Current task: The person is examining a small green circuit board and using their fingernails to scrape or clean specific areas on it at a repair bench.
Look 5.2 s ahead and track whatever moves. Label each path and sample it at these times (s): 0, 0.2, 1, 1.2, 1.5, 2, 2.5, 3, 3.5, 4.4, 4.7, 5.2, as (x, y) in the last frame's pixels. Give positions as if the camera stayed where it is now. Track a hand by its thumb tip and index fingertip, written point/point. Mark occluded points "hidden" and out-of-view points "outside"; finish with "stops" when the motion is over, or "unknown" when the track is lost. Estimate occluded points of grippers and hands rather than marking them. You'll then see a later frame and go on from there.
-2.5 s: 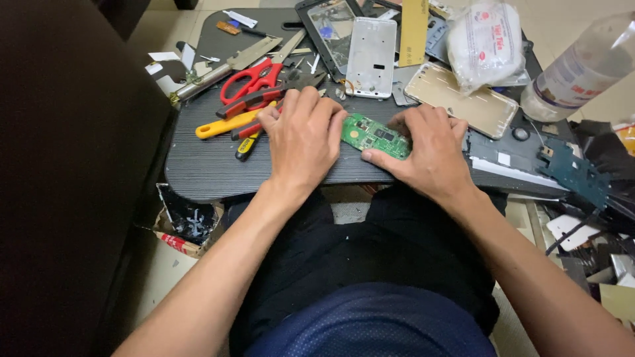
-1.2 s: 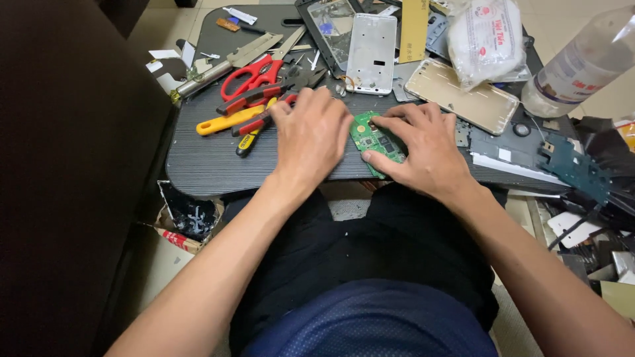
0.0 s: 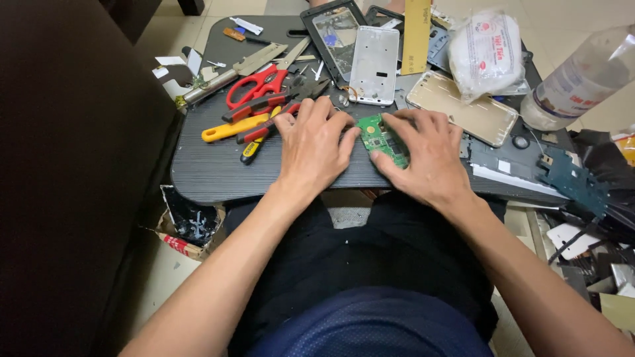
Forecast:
left hand: (354, 130)/(347, 127) (356, 134)/(348, 136) (350, 127)/(344, 130) (351, 129)/(346, 131) (349, 124)/(345, 126) (346, 125)/(342, 129) (347, 126)/(342, 128) (349, 128)/(344, 130) (350, 123)/(341, 128) (353, 128)/(344, 131) (348, 118)/(340, 121) (359, 131)/(351, 129)
right hand: (371, 154)/(383, 120) (373, 157)/(382, 120) (372, 157)/(377, 120) (371, 157)/(374, 123) (369, 156)/(371, 124) (368, 158)/(370, 124) (368, 157)/(371, 124) (368, 158)/(372, 123) (368, 157)/(372, 123) (370, 156)/(372, 123) (423, 121)/(416, 106) (427, 121)/(418, 115)

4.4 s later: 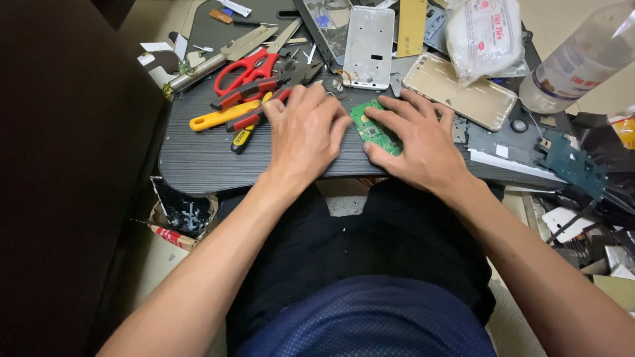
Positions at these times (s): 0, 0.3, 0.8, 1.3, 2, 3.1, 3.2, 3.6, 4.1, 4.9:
right hand: (366, 147)/(368, 113) (421, 110)/(413, 93) (425, 109)/(415, 103) (410, 121)/(397, 103) (421, 117)/(414, 103) (396, 149)/(403, 152) (398, 150)/(405, 149) (401, 151)/(407, 151) (372, 142)/(401, 132) (374, 136)/(380, 116)

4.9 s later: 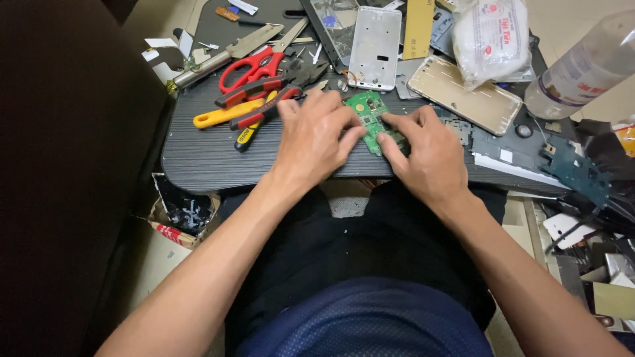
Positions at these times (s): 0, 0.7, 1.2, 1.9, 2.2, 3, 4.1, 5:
left hand: (361, 129)/(353, 129) (351, 116)/(345, 118) (359, 124)/(351, 124) (352, 118)/(344, 118) (353, 129)/(348, 128) (352, 131)/(347, 131) (340, 134)/(335, 124) (342, 137)/(336, 138)
right hand: (379, 139)/(385, 119) (400, 113)/(393, 109) (371, 108)/(370, 99) (376, 112)/(389, 97) (379, 110)/(373, 102) (383, 111)/(375, 103) (389, 109)/(385, 104) (389, 110)/(387, 102)

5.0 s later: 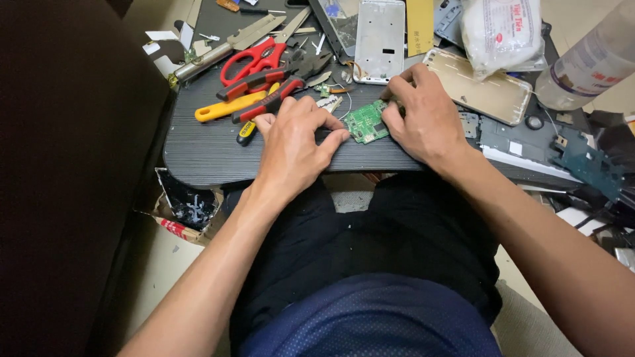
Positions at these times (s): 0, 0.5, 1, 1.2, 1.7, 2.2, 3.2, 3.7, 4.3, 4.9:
small green circuit board: (372, 121) (375, 124) (374, 124) (373, 124) (374, 124) (377, 123) (396, 133) (392, 133) stops
left hand: (345, 135)/(339, 135) (351, 137)/(345, 137) (352, 137)/(345, 137) (354, 136)/(346, 137) (355, 135)/(350, 141) (352, 134)/(344, 131) (351, 106)/(348, 109) (355, 105)/(352, 111) stops
right hand: (393, 106)/(391, 98) (386, 104)/(389, 94) (371, 111)/(390, 98) (370, 112)/(391, 98) (370, 113)/(390, 93) (372, 110)/(402, 96) (376, 124)/(383, 99) (376, 123)/(383, 100) (378, 121)/(397, 106) (380, 118)/(397, 111)

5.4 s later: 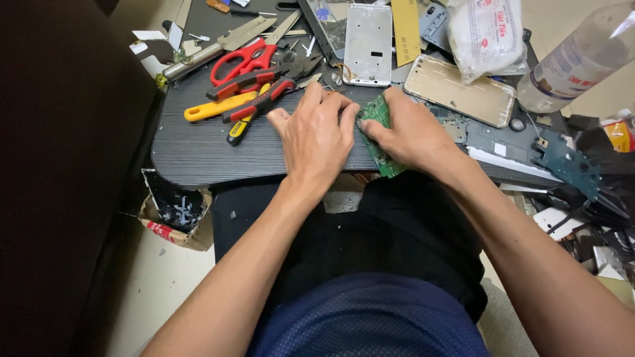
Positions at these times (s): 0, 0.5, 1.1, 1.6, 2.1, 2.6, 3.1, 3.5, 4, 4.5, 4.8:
small green circuit board: (381, 137) (381, 136) (381, 136) (381, 137) (380, 137) (385, 124) (376, 114) stops
left hand: (353, 105)/(349, 110) (354, 104)/(350, 109) (355, 107)/(349, 110) (351, 108)/(347, 113) (352, 108)/(347, 112) (349, 105)/(345, 108) (350, 109)/(346, 111) (351, 115)/(345, 117) (352, 117)/(344, 120) stops
right hand: (371, 123)/(386, 116) (368, 123)/(384, 115) (369, 123)/(387, 116) (369, 124)/(385, 118) (367, 125)/(384, 117) (377, 134)/(385, 115) (373, 129)/(372, 90) (375, 131)/(365, 90) (373, 130)/(366, 93) stops

